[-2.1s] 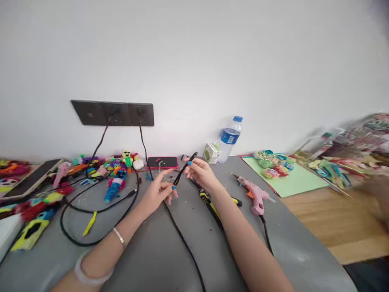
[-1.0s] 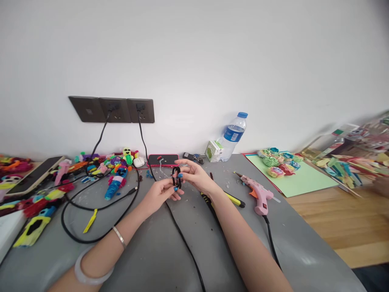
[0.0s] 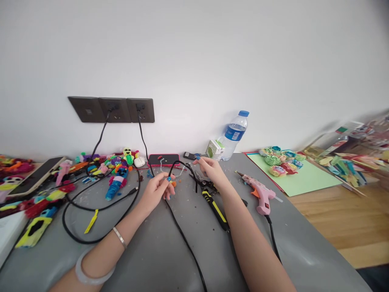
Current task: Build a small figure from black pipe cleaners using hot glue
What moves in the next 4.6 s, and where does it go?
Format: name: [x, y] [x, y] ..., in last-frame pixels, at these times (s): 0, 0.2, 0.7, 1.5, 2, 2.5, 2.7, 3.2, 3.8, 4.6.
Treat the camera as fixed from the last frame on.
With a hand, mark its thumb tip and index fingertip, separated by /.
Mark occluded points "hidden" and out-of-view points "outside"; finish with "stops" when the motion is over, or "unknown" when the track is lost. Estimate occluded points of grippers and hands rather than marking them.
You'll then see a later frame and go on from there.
black pipe cleaner: [180, 163] [184, 166] [183, 166] [179, 173] stops
left hand: [173, 178]/[175, 179] [175, 180]/[177, 181] [173, 179]/[173, 181] [178, 182]/[174, 185] [181, 189]/[174, 192] [185, 195]/[178, 194] [182, 191]/[176, 191] [181, 189]/[176, 188] [181, 192]/[178, 186] [179, 188]/[172, 190]
right hand: [195, 157]/[195, 166] [191, 161]/[195, 173] [187, 169]/[184, 171] [181, 180]/[181, 181] [180, 182]/[183, 183] [181, 183]/[182, 183] [182, 180]/[182, 180] [180, 178]/[182, 178] [181, 173]/[185, 173] [181, 170]/[183, 169]

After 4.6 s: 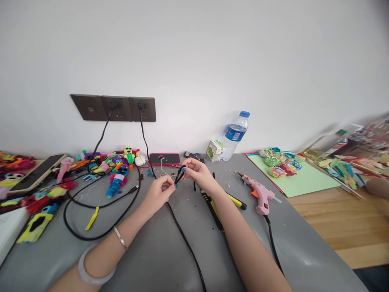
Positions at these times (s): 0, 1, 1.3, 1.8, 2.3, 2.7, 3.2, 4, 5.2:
black pipe cleaner: [180, 174] [181, 178] [181, 178] [180, 180] [176, 173] [177, 175] [179, 176] [185, 183] [180, 196]
yellow and black wire cutters: [209, 200] [209, 200] [209, 200] [209, 200] [209, 200] [208, 196] [230, 188] [203, 224] [217, 196]
left hand: [179, 187]/[173, 189] [183, 189]/[172, 190] [184, 189]/[175, 190] [182, 184]/[185, 188] [178, 182]/[180, 183] [180, 183]/[180, 186] [179, 185]/[180, 188] [179, 192]/[182, 197] [181, 195]/[184, 191]
right hand: [181, 169]/[184, 168] [184, 171]/[187, 168] [183, 171]/[181, 164] [181, 175]/[179, 171] [192, 163]/[188, 159] [208, 210]/[216, 186] [230, 199]/[226, 189] [208, 220]/[197, 224] [214, 199]/[222, 191]

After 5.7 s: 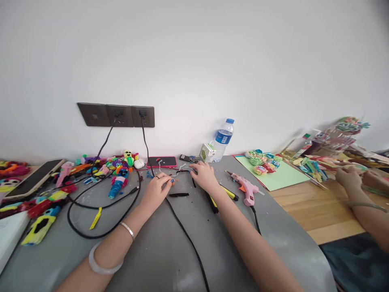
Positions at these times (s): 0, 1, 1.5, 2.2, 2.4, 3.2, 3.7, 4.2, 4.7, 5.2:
black pipe cleaner: [188, 171] [179, 169] [178, 162] [178, 163] [178, 164] [177, 166] [177, 168] [177, 171] [178, 173] [178, 174]
left hand: [170, 180]/[174, 183] [170, 181]/[173, 181] [167, 176]/[168, 177] [174, 178]/[173, 178] [177, 180]/[176, 181] [180, 181]/[180, 187] [181, 183]/[179, 189] [182, 185]/[178, 192] [184, 188]/[179, 195] [184, 187]/[183, 194]
right hand: [193, 171]/[190, 167] [181, 170]/[177, 173] [181, 164]/[181, 169] [179, 168]/[180, 171] [179, 169]/[179, 171] [178, 171]/[178, 173] [178, 172]/[178, 174] [178, 175]/[177, 176] [178, 177]/[178, 179] [177, 177]/[178, 180]

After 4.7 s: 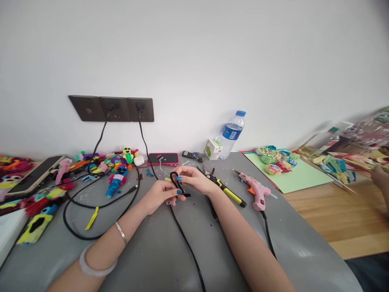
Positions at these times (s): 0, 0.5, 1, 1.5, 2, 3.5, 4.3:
black pipe cleaner: [174, 177] [174, 178] [175, 178] [177, 178] [179, 182] [177, 171] [173, 169]
yellow and black wire cutters: [220, 185] [220, 185] [220, 185] [220, 185] [220, 185] [220, 185] [211, 188]
left hand: [183, 190]/[179, 197] [183, 189]/[184, 196] [184, 190]/[182, 194] [185, 193]/[180, 197] [186, 196]/[180, 200] [176, 180]/[172, 180] [173, 179]/[170, 177]
right hand: [177, 179]/[178, 179] [176, 179]/[177, 180] [176, 177]/[177, 179] [179, 179]/[178, 180] [178, 178]/[175, 173] [184, 163]/[179, 161] [213, 198]/[218, 185]

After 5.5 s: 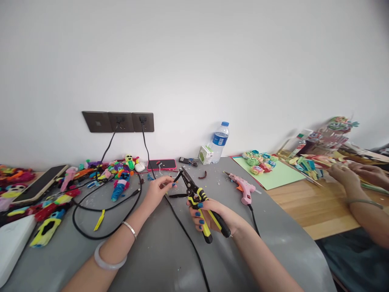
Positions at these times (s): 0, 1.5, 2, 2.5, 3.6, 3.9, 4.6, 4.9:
black pipe cleaner: [178, 176] [177, 181] [173, 176] [173, 174] [174, 170] [173, 171] [171, 175] [169, 174]
left hand: [176, 183]/[174, 184] [171, 186]/[174, 186] [169, 182]/[170, 185] [167, 180]/[169, 184] [166, 178]/[167, 183] [165, 176]/[166, 182] [168, 181]/[171, 182] [163, 178]/[166, 177]
right hand: [199, 206]/[191, 204] [179, 184]/[176, 186] [174, 174]/[175, 174] [175, 169]/[176, 169] [177, 166]/[177, 166] [176, 166]/[177, 167] [173, 171]/[174, 171] [172, 172]/[176, 172]

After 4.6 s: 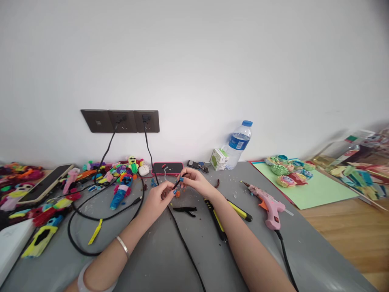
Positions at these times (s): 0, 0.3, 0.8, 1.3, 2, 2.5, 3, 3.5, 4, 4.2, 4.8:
black pipe cleaner: [177, 184] [174, 183] [175, 183] [173, 182] [174, 183] [176, 189] [178, 193] [175, 183] stops
left hand: [173, 192]/[177, 192] [168, 187]/[170, 186] [169, 186]/[171, 188] [170, 181]/[168, 180] [169, 181]/[171, 180] [174, 184]/[178, 190] [181, 195]/[181, 199] [173, 188]/[173, 186] [170, 186]/[172, 188] stops
right hand: [179, 180]/[181, 179] [177, 181]/[183, 181] [178, 179]/[182, 180] [177, 183]/[179, 183] [178, 183]/[178, 184] [178, 186]/[178, 185] [179, 189]/[178, 189] [178, 180]/[180, 180] stops

